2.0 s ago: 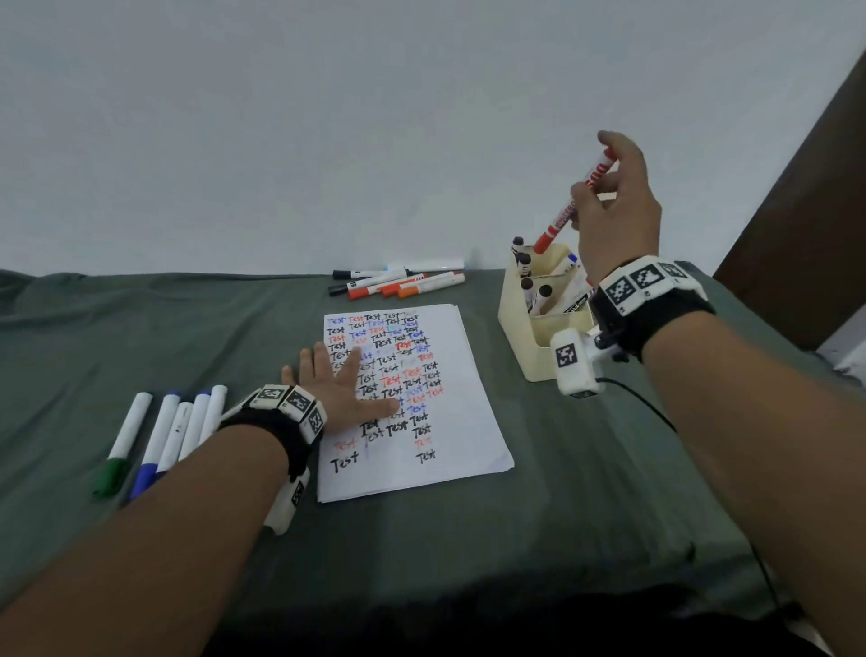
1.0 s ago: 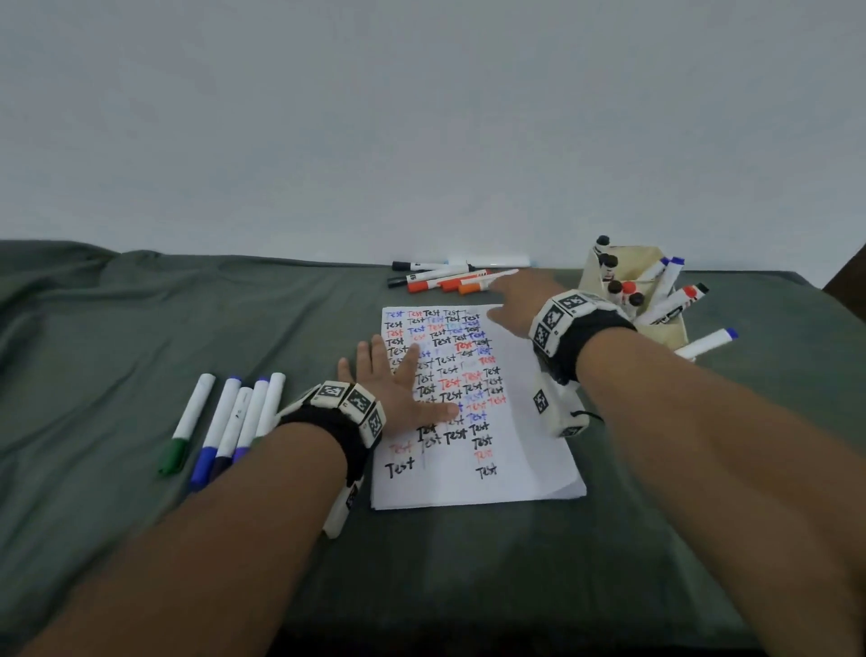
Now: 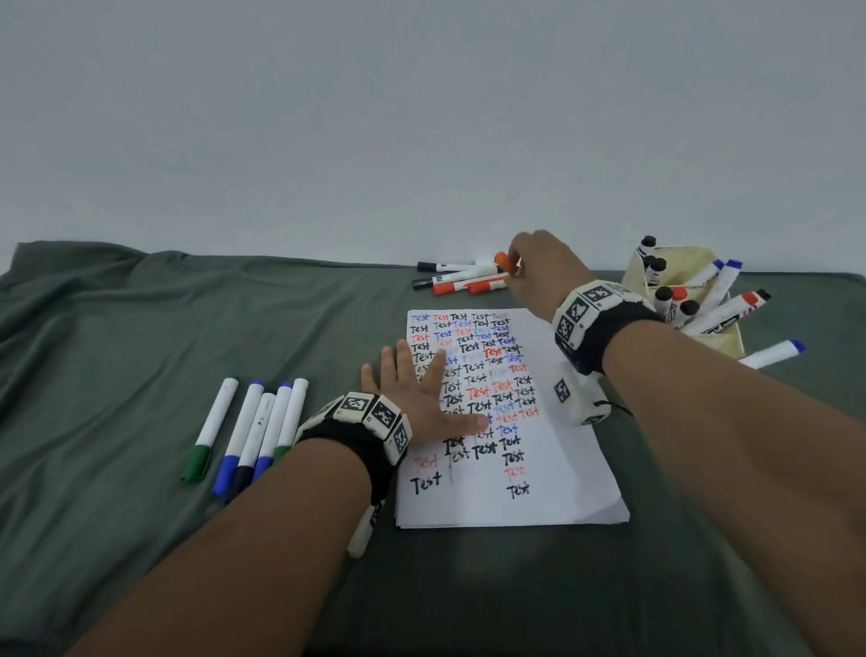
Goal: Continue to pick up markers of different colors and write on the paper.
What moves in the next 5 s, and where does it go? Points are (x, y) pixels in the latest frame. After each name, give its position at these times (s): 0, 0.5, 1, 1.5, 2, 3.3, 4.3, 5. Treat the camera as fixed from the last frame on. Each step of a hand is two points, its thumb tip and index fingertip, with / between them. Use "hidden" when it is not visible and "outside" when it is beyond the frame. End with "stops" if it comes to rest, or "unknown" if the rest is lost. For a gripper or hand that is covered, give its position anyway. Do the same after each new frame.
white marker with orange ends: (511, 265) (559, 289) (565, 369) (538, 377) (529, 382) (590, 363) (568, 389) (571, 387)
orange marker cap: (502, 260) (571, 338) (514, 370) (484, 374) hidden (364, 363) stops
left hand: (485, 421)/(438, 350) (486, 419)/(436, 349) (485, 420)/(438, 350) (504, 407)/(507, 338) (500, 378)/(487, 362) (499, 468)/(483, 380) (503, 473)/(479, 371) (505, 473)/(479, 372)
right hand: (511, 273)/(512, 265) (560, 309)/(563, 294) (532, 374)/(552, 364) (528, 382)/(530, 368) (524, 390)/(526, 371) (577, 350)/(581, 354) (536, 391)/(543, 392) (539, 386)/(546, 385)

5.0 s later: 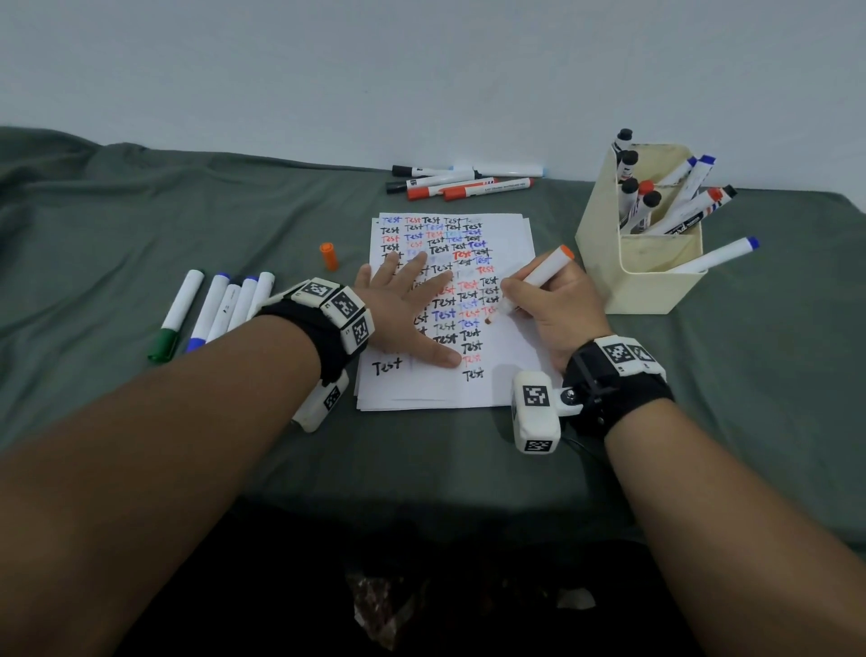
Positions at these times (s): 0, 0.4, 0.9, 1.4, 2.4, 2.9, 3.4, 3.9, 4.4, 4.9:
white marker with orange ends: (532, 282) (536, 282) (540, 280) (545, 280) (522, 267) (496, 270) (480, 278) (456, 287) (288, 282) (269, 279)
orange marker cap: (329, 256) (329, 256) (329, 256) (329, 256) (395, 254) (431, 253) (444, 268) hidden hidden hidden
left hand: (462, 360)/(447, 273) (460, 361)/(448, 273) (460, 361)/(448, 273) (457, 363)/(447, 275) (379, 250)/(382, 250) (420, 248)/(423, 246) (425, 264)/(430, 266) (426, 292)/(434, 286) (286, 331)/(287, 307) (254, 325)/(244, 281)
right hand: (501, 280)/(508, 280) (506, 281)/(514, 283) (513, 277)/(519, 278) (519, 279)/(525, 277) (521, 265)/(540, 257) (513, 267)/(520, 262) (494, 283)/(502, 265) (488, 287)/(497, 251) (487, 280)/(483, 268) (489, 328)/(498, 283)

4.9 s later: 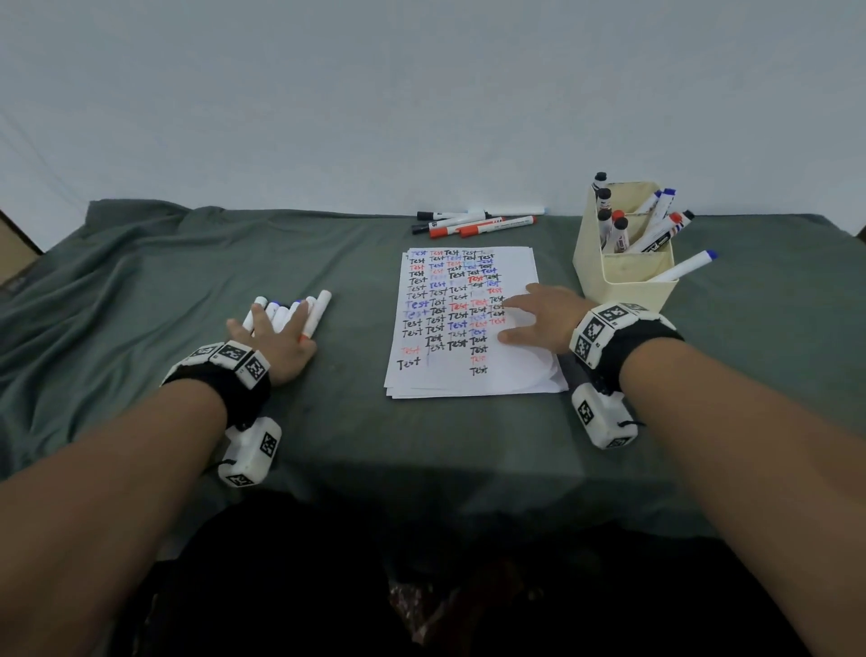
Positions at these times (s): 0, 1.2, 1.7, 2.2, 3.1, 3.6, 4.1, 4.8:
white marker with light blue end: (506, 210) (506, 210) (506, 210) (513, 214) (509, 214) (507, 272) (501, 264) (504, 241)
left hand: (306, 339)/(298, 306) (440, 257)/(431, 237) (488, 236)/(472, 214) (504, 230)/(473, 215) (472, 210)/(470, 212) (489, 272)/(488, 274) (361, 272)/(361, 263) (436, 320)/(412, 283)
right hand: (496, 334)/(504, 300) (495, 308)/(511, 274) (494, 307)/(513, 277) (494, 305)/(514, 278) (510, 290)/(532, 236) (519, 283)/(522, 285) (515, 279)/(524, 283) (517, 274)/(496, 256)

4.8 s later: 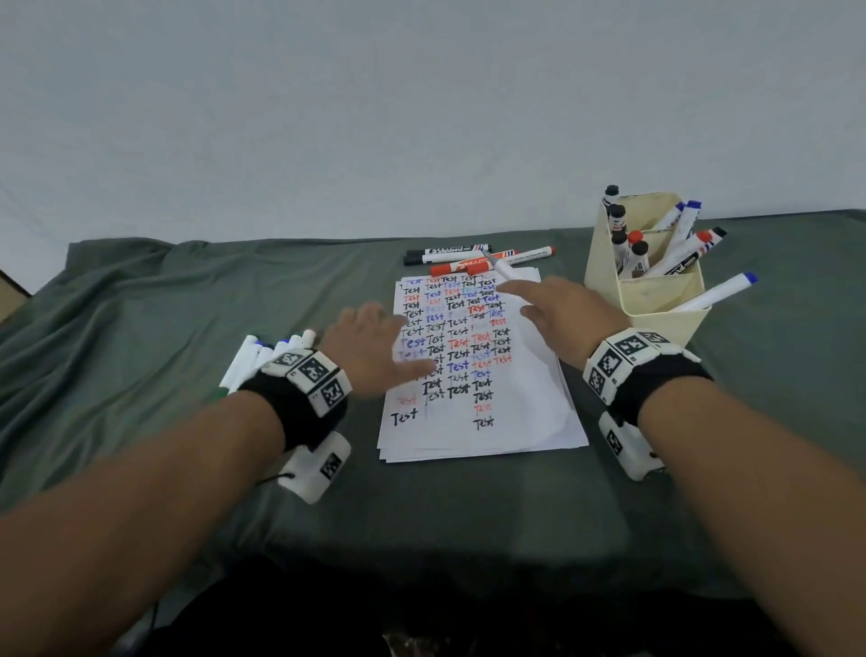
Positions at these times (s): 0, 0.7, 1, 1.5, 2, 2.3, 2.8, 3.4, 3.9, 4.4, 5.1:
white marker with light blue end: (506, 270) (535, 313) (564, 327) (565, 338) (560, 341) (565, 342) (570, 342) (576, 341) (589, 336) (602, 335) (569, 350)
left hand: (433, 364)/(406, 318) (456, 405)/(416, 340) (462, 408)/(418, 344) (462, 407)/(428, 336) (462, 407)/(427, 336) (462, 407)/(427, 337) (463, 406)/(428, 336) (463, 407)/(428, 336) (463, 454)/(454, 343) (448, 455)/(461, 365) (356, 321)/(365, 311)
right hand: (522, 305)/(498, 285) (547, 291)/(521, 297) (535, 331)/(548, 326) (528, 340)/(541, 343) (522, 342)/(535, 345) (528, 341)/(540, 344) (534, 341)/(545, 346) (540, 345)/(551, 346) (552, 329)/(561, 331) (565, 324)/(574, 328) (547, 350)/(562, 340)

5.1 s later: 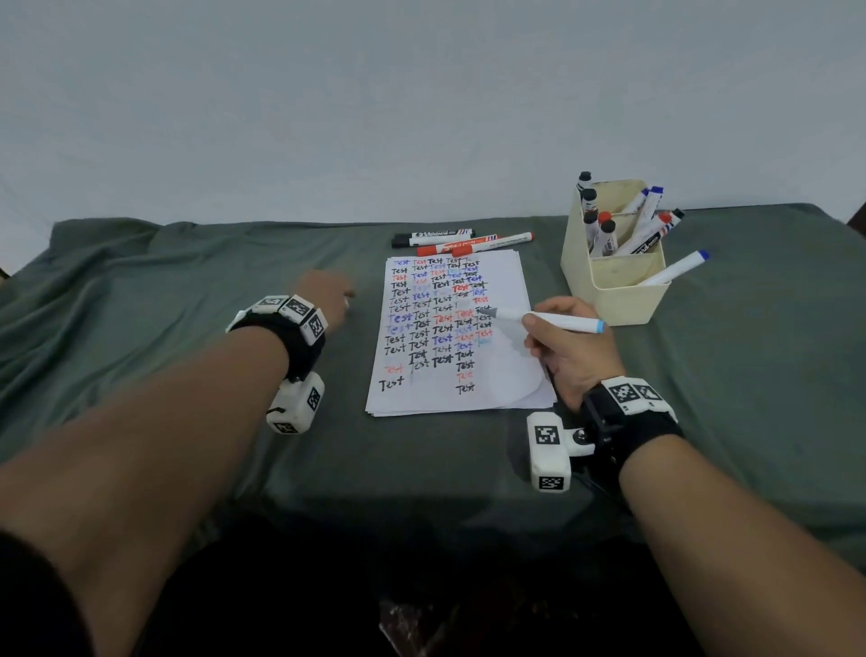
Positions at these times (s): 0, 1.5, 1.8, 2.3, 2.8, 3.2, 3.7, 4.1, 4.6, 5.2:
white marker with light blue end: (544, 320) (523, 317) (520, 317) (569, 260) (623, 250) (657, 264) stops
white and light blue marker cap: (348, 301) (471, 301) (465, 309) (517, 297) hidden hidden hidden hidden hidden hidden
left hand: (345, 296)/(355, 288) (447, 333)/(418, 283) (444, 365)/(416, 306) (445, 364)/(417, 306) (447, 363)/(418, 306) (448, 363)/(418, 307) (447, 363)/(417, 307) (446, 364)/(417, 307) (438, 313)/(402, 274) (460, 248)/(458, 242)
right hand: (525, 321)/(538, 311) (530, 322)/(535, 312) (524, 321)/(539, 311) (581, 238)/(614, 187) (631, 244)/(636, 200) (523, 267)/(511, 217) (444, 283)/(457, 244) (463, 324)/(482, 290) (462, 327)/(492, 281) (462, 312)/(487, 280)

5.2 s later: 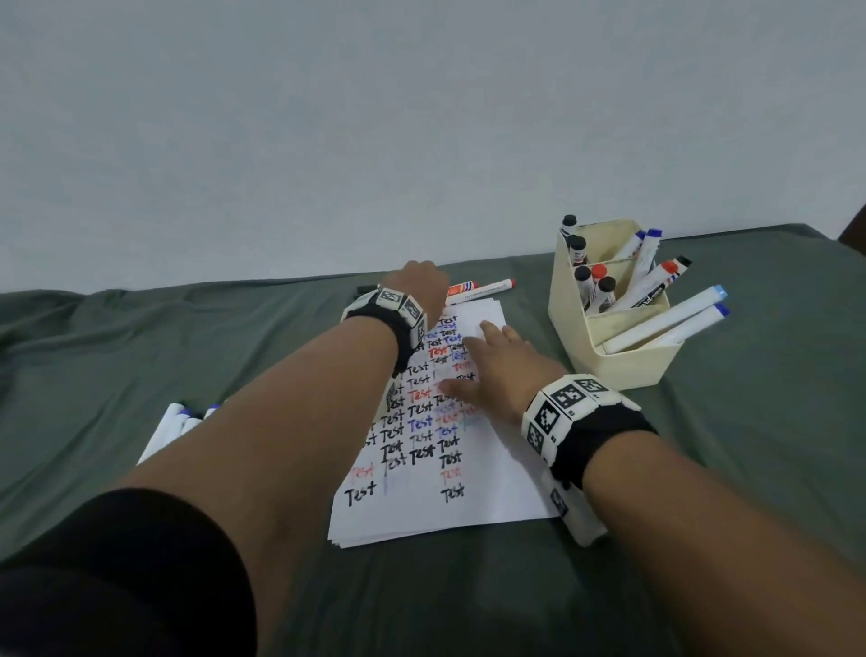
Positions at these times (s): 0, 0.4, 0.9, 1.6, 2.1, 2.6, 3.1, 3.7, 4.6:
red and white marker: (476, 293) (444, 319) (441, 352) (443, 343) (448, 338) (459, 304) (489, 331) (518, 379) (515, 381)
red marker cap: (424, 316) (416, 322) (365, 348) (293, 383) (293, 388) stops
left hand: (434, 302)/(430, 295) (421, 324)/(423, 327) (425, 354)/(420, 359) (290, 386)/(299, 380) (332, 392)/(334, 348) (419, 487)/(395, 386) stops
right hand: (442, 385)/(467, 339) (495, 351)/(478, 289) (468, 354)/(463, 348) (462, 347)/(467, 346) (460, 346)/(458, 331) (438, 380)/(438, 295) (477, 317)/(463, 333) (478, 396)/(495, 390) (479, 395)/(490, 396)

